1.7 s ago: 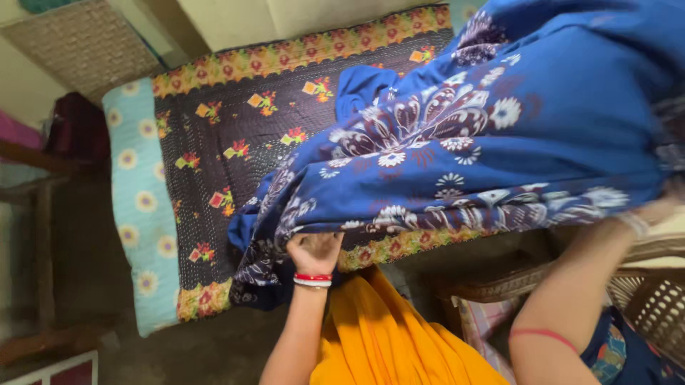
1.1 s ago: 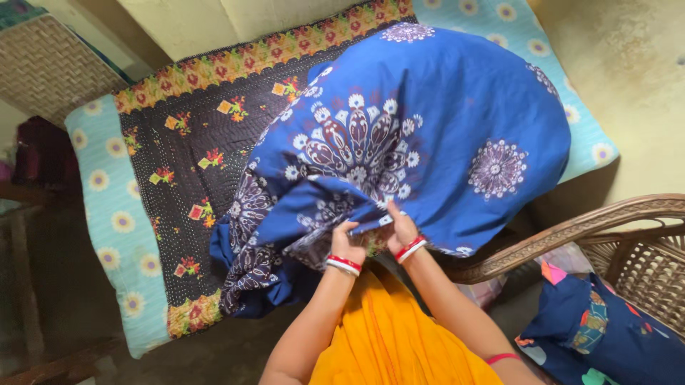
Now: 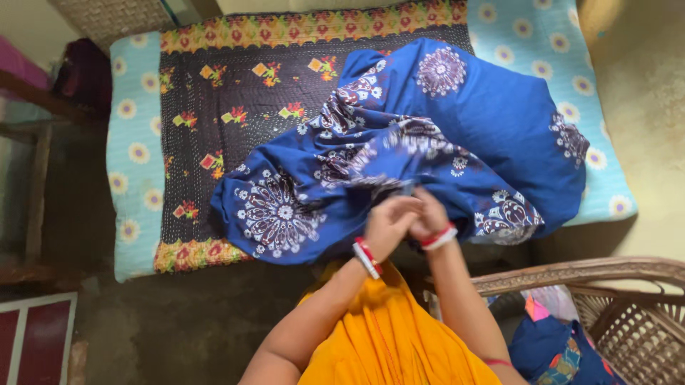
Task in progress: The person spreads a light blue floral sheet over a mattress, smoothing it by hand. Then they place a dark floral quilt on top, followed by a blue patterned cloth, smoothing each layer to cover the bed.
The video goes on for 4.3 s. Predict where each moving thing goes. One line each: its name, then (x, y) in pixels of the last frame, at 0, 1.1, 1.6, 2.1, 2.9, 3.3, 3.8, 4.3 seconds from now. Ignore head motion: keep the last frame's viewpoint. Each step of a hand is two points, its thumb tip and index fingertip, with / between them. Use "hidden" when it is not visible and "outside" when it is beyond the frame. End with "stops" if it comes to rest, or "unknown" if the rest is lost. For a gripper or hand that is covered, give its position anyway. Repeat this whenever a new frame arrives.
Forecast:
blue mandala-patterned cloth: (401, 155) (384, 155) (321, 150) (245, 141) (195, 69) (214, 83) (218, 46) (292, 79)
left hand: (419, 221)/(421, 204) (317, 215)/(318, 226) (207, 127)/(232, 130) (111, 103)/(131, 102) (75, 40)/(105, 64) (103, 56)/(117, 65) outside (189, 2)/(194, 4)
right hand: (414, 180)/(407, 169) (351, 228)/(344, 212) (291, 283)/(294, 265) (208, 257)/(213, 248) (136, 172)/(142, 166) (161, 181)/(171, 179) (150, 166)/(171, 158) (183, 140)/(180, 147)

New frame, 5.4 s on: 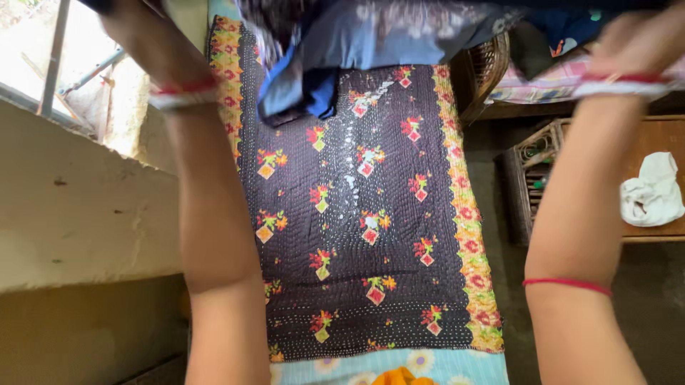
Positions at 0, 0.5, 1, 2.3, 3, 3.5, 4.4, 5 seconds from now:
blue mandala-patterned cloth: (375, 37) (370, 145) (332, 217) (311, 310) (368, 326) (424, 328) outside (384, 380)
left hand: (150, 4)/outside (206, 224)/(212, 218) (208, 339)/(211, 328) outside outside outside outside outside

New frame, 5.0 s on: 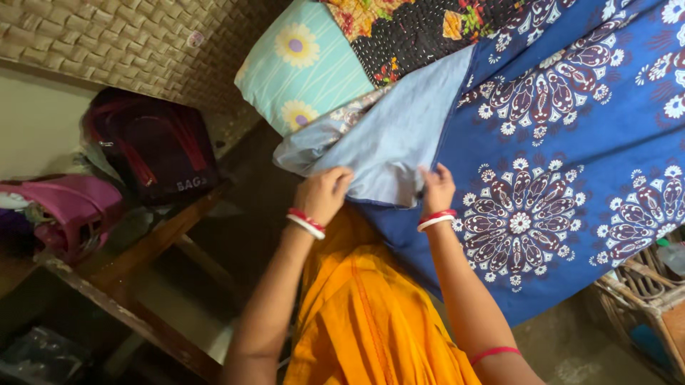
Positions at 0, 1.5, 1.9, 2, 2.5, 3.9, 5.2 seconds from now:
blue mandala-patterned cloth: (524, 150) (458, 96) (519, 75) (514, 75) (491, 98) outside (674, 240)
left hand: (346, 181)/(347, 177) (246, 62)/(219, 49) (251, 95)/(232, 78) (259, 117)/(231, 105) (359, 210)/(359, 204) (510, 334)/(484, 328) outside/(561, 381)

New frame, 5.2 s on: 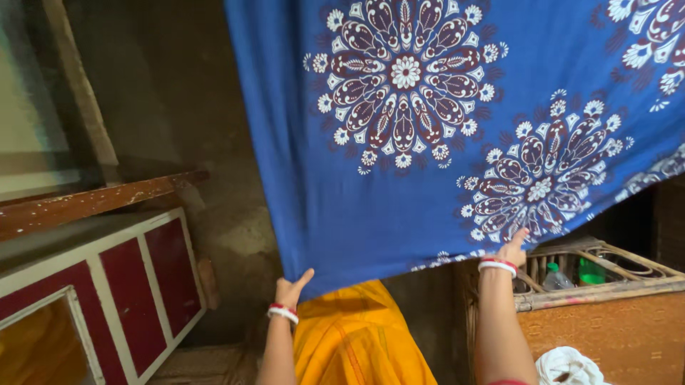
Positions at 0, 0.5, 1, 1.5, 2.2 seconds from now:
blue mandala-patterned cloth: (439, 118) (450, 92) (473, 72) stops
left hand: (310, 270)/(306, 267) (288, 206)/(271, 203) (313, 124)/(268, 89) (264, 36)/(222, 0) outside
right hand: (527, 225)/(509, 227) (517, 183)/(542, 189) (358, 92)/(392, 65) (341, 73)/(374, 41) outside

